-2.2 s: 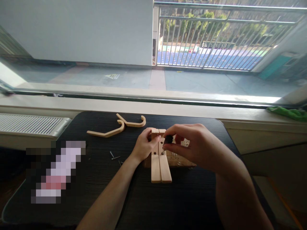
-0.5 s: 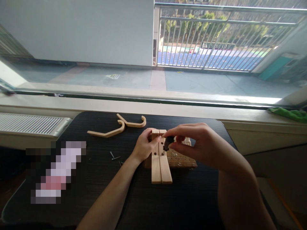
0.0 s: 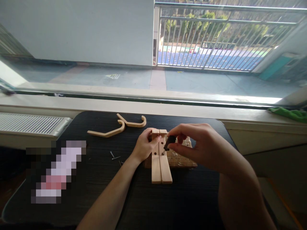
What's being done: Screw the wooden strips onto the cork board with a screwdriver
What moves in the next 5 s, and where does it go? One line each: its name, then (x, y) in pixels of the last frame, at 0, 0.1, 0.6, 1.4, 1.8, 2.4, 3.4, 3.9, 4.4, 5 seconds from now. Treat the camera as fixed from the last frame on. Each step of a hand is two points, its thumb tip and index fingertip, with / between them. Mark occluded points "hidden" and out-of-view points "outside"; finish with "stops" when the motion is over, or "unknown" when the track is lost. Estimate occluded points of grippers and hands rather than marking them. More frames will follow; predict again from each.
right hand: (170, 145)/(169, 140) (169, 145)/(169, 140) (167, 145)/(172, 141) (165, 144)/(169, 138) (165, 152)/(151, 140) (168, 145)/(163, 139) (166, 149)/(160, 141) (164, 147)/(168, 141) (162, 147)/(164, 141) (168, 148)/(154, 140)

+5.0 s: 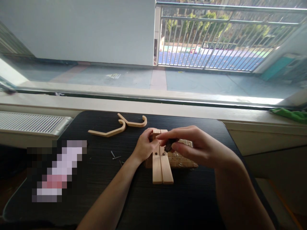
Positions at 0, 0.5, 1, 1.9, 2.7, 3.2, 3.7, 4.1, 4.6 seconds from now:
right hand: (169, 148)/(155, 140) (167, 148)/(156, 141) (168, 146)/(159, 138) (165, 146)/(169, 142) (165, 143)/(179, 145) (165, 146)/(161, 140) (172, 145)/(155, 136) (171, 145)/(161, 137) (169, 145)/(166, 138)

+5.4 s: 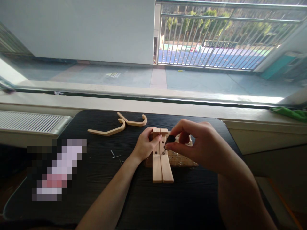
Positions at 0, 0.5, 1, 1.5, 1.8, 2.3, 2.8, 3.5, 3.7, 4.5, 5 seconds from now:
right hand: (165, 145)/(172, 139) (165, 146)/(169, 141) (163, 147)/(171, 139) (163, 145)/(174, 140) (163, 145)/(175, 140) (163, 144)/(172, 137) (174, 143)/(157, 137) (173, 143)/(163, 136) (172, 143)/(163, 137) (166, 147)/(168, 140) (166, 147)/(170, 140)

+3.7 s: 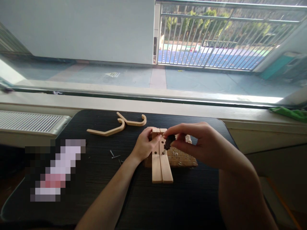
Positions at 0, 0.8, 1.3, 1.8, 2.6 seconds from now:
right hand: (171, 143)/(163, 137) (166, 147)/(167, 140) (166, 147)/(169, 140) (164, 146)/(170, 139) (164, 142)/(173, 140)

